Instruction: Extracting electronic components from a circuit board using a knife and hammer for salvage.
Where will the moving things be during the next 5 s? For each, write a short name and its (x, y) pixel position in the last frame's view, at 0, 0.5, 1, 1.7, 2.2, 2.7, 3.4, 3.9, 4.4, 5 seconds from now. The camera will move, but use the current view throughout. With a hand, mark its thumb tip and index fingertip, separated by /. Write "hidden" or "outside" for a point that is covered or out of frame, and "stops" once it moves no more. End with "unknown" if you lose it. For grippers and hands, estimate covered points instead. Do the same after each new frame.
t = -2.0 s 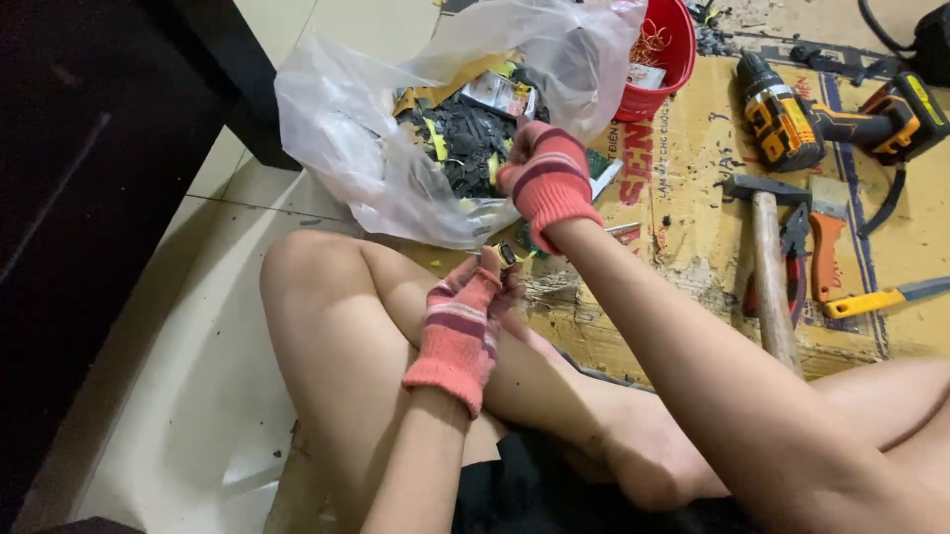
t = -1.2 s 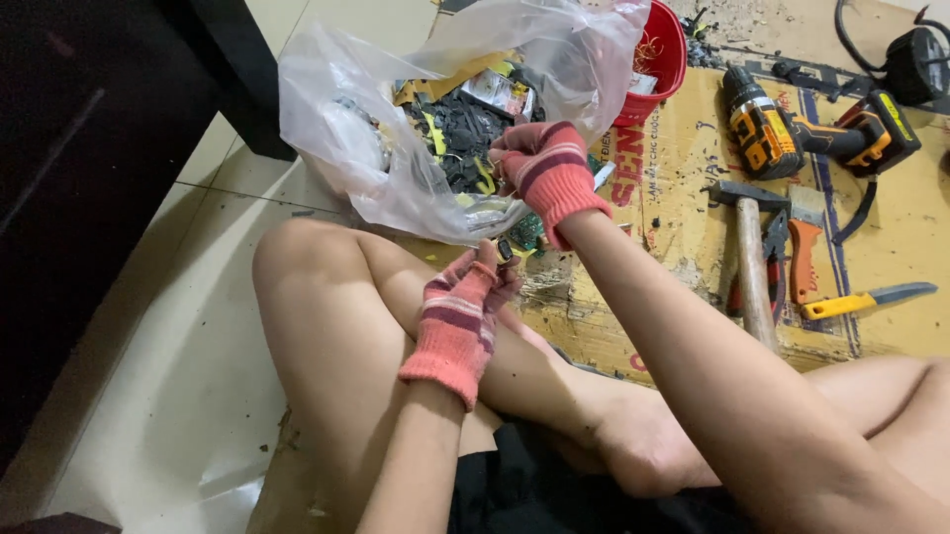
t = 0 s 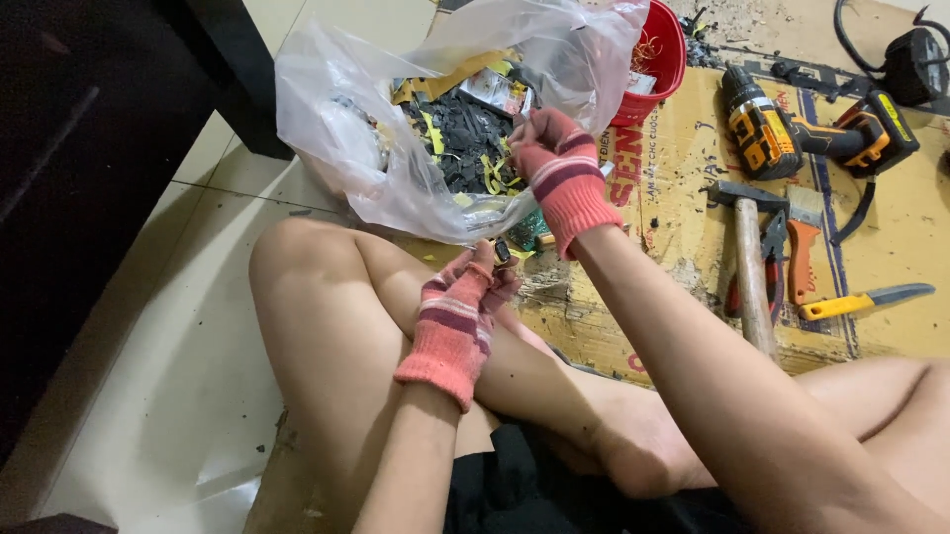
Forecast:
small black transformer coil with yellow tape: (502, 252) (496, 252) (499, 251) (499, 253) (499, 253) (502, 258) (642, 288) (666, 295) (694, 315) (642, 300)
long curly yellow tape strip: hidden hidden hidden hidden hidden hidden (666, 306) (683, 310) (687, 309) (692, 306)
left hand: (487, 245)/(478, 254) (477, 241)/(491, 252) (485, 243)/(477, 257) (486, 241)/(479, 256) (485, 241)/(482, 255) (487, 247)/(484, 259) (626, 270)/(614, 285) (656, 274)/(645, 304) (676, 308)/(666, 321) (652, 288)/(643, 292)
right hand: (516, 150)/(524, 146) (525, 156)/(520, 148) (535, 158)/(507, 152) (532, 162)/(517, 158) (526, 154)/(517, 144) (525, 165)/(506, 149) (699, 366)/(670, 335) (695, 312)/(693, 305) (713, 308)/(718, 321) (703, 316)/(712, 341)

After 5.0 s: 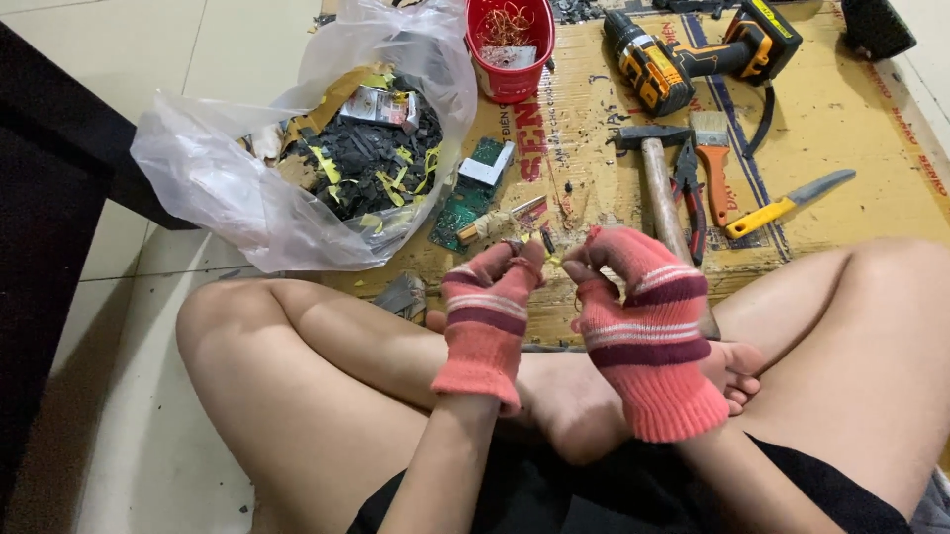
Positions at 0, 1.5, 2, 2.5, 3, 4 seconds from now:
small black transformer coil with yellow tape: (531, 258) (353, 249) (339, 256) (337, 253) (342, 258) (630, 239)
long curly yellow tape strip: (552, 252) (578, 301) (377, 175) (376, 182) (393, 191) (393, 191)
left hand: (533, 244)/(533, 250) (370, 254)/(362, 244) (329, 263)/(338, 262) (327, 257)/(334, 254) (338, 258)/(343, 261) (603, 276)/(596, 243)
right hand: (558, 258)/(569, 280) (601, 299)/(582, 297) (371, 163)/(368, 158) (362, 161)/(371, 161) (363, 145)/(358, 157) (646, 249)/(622, 241)

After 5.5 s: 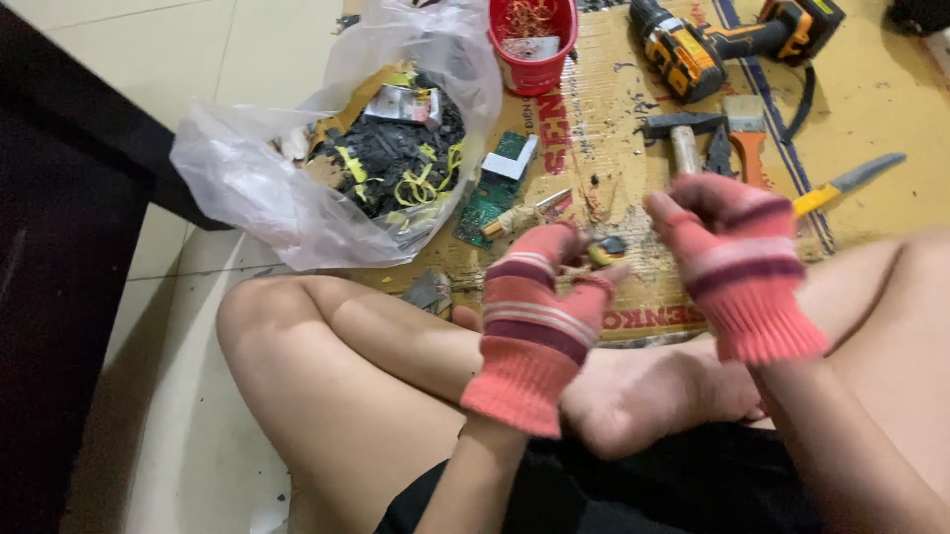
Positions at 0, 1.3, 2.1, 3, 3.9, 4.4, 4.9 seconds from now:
small black transformer coil with yellow tape: (607, 251) (535, 250) (547, 275) (390, 254) (500, 262) (519, 270) (547, 237)
yellow-handled knife: (836, 188) (836, 188) (836, 188) (836, 188) (836, 188) (836, 188) (842, 168)
left hand: (620, 272)/(594, 244) (542, 269)/(524, 264) (541, 291)/(534, 281) (366, 259)/(379, 239) (491, 272)/(497, 245) (502, 262)/(509, 266) (530, 228)/(545, 242)
right hand: (652, 191)/(649, 197) (565, 267)/(556, 236) (633, 214)/(628, 215) (408, 152)/(403, 137) (514, 274)/(524, 261) (779, 184)/(775, 174) (821, 181)/(815, 193)

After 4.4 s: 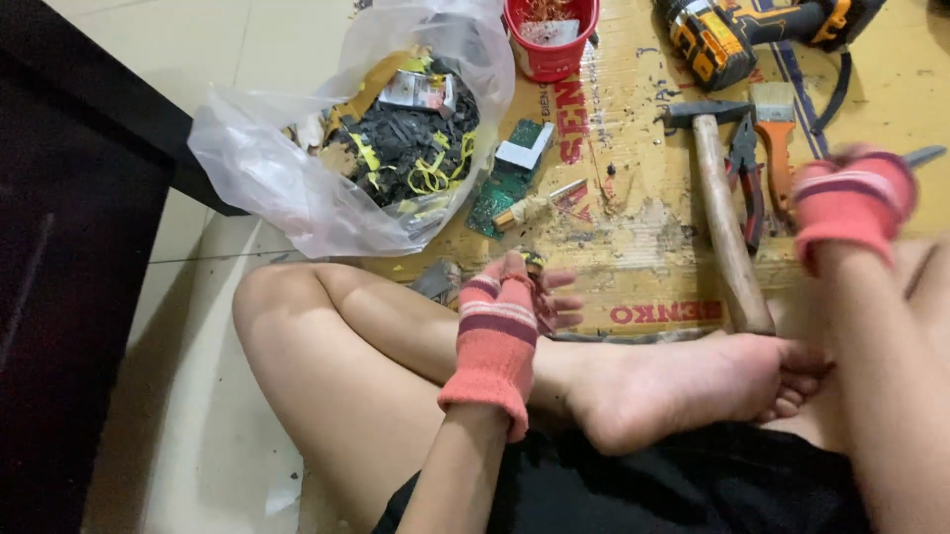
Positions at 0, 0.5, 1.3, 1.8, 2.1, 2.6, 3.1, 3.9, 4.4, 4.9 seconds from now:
small black transformer coil with yellow tape: (531, 266) (560, 232) (576, 223) (575, 223) (572, 229) (557, 222) (551, 236) (579, 239) (579, 243) (566, 238)
yellow-handled knife: (920, 157) (880, 158) (587, 232) (606, 247) (596, 247) (572, 231) (703, 261) (595, 257) (598, 255) (705, 238)
left hand: (514, 257)/(521, 260) (543, 223)/(559, 237) (560, 223)/(585, 217) (558, 233)/(582, 237) (551, 245)/(573, 252) (549, 232)/(558, 218) (540, 223)/(548, 228) (539, 220)/(568, 234) (550, 227)/(565, 229) (532, 215)/(557, 228)
right hand: (807, 177)/(804, 167) (854, 174)/(846, 186) (615, 262)/(582, 208) (625, 267)/(583, 217) (614, 273)/(577, 222) (592, 264)/(571, 220) (642, 239)/(654, 212) (619, 287)/(587, 227) (619, 284)/(590, 230) (683, 230)/(689, 197)

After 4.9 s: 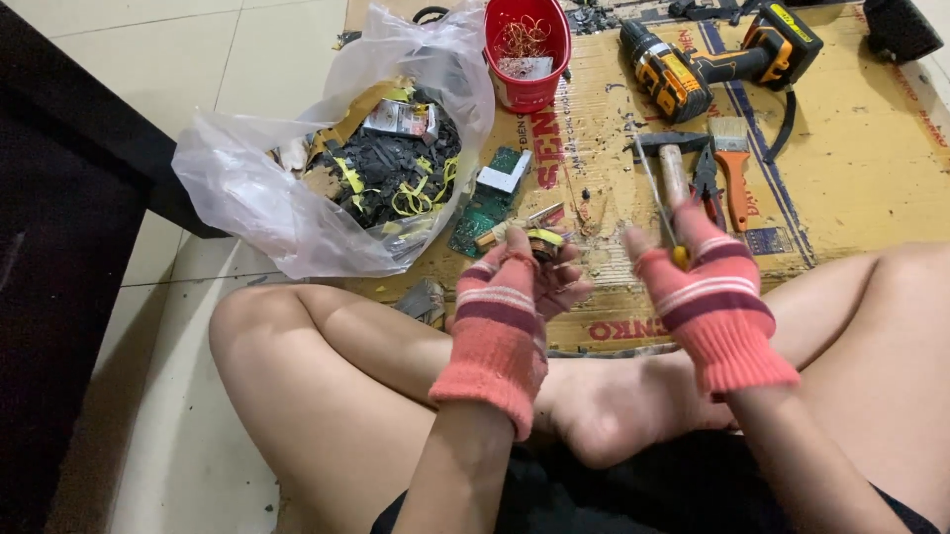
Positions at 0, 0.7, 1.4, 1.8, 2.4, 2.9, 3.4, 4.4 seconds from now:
small black transformer coil with yellow tape: (545, 245) (545, 240) (541, 243) (558, 247) (578, 235) (596, 244) (592, 244) (615, 245)
yellow-handled knife: (672, 240) (603, 255) stops
left hand: (511, 223)/(536, 236) (511, 227)/(547, 238) (525, 242)/(539, 235) (541, 243)/(553, 233) (565, 247)/(572, 218) (591, 262)/(588, 230) (553, 238)/(598, 251) (614, 262)/(614, 280)
right hand: (652, 236)/(657, 205) (609, 219)/(606, 223) (676, 229)/(654, 213) (683, 229)/(673, 222) (699, 215)/(684, 246) (653, 247)/(632, 246) (625, 270)/(617, 226) (646, 241)/(650, 236)

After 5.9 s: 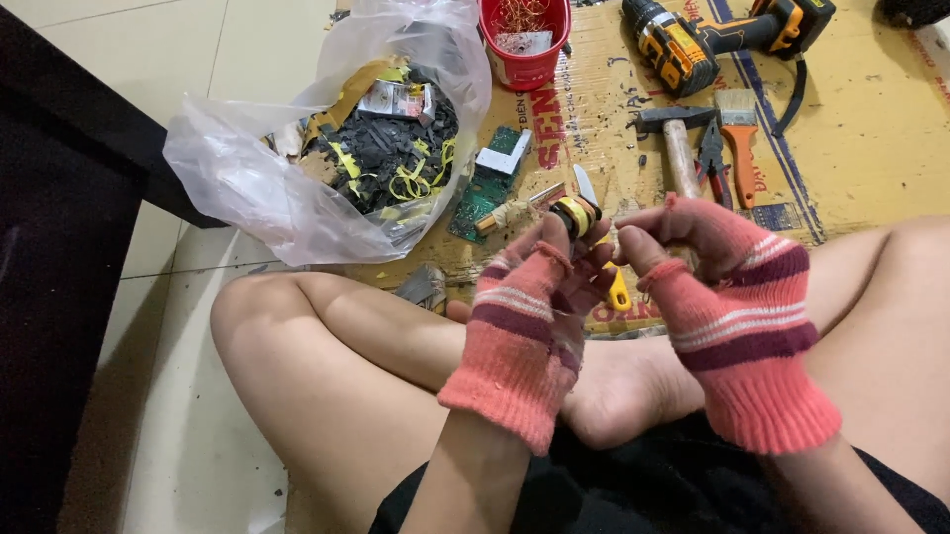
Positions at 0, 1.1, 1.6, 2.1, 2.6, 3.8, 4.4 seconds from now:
small black transformer coil with yellow tape: (576, 217) (594, 220) (566, 220) (568, 216) (553, 210) (471, 209) (469, 192)
left hand: (550, 223)/(571, 219) (557, 233)/(575, 220) (549, 228)/(565, 217) (549, 217)/(564, 211) (539, 200)/(548, 209) (455, 204)/(472, 210) (451, 195)/(465, 196)
right hand: (629, 241)/(621, 232) (624, 255)/(619, 250) (709, 181)/(705, 193) (662, 208)/(667, 213) (602, 251)/(596, 263) (544, 226)/(539, 237) (526, 236)/(522, 250)

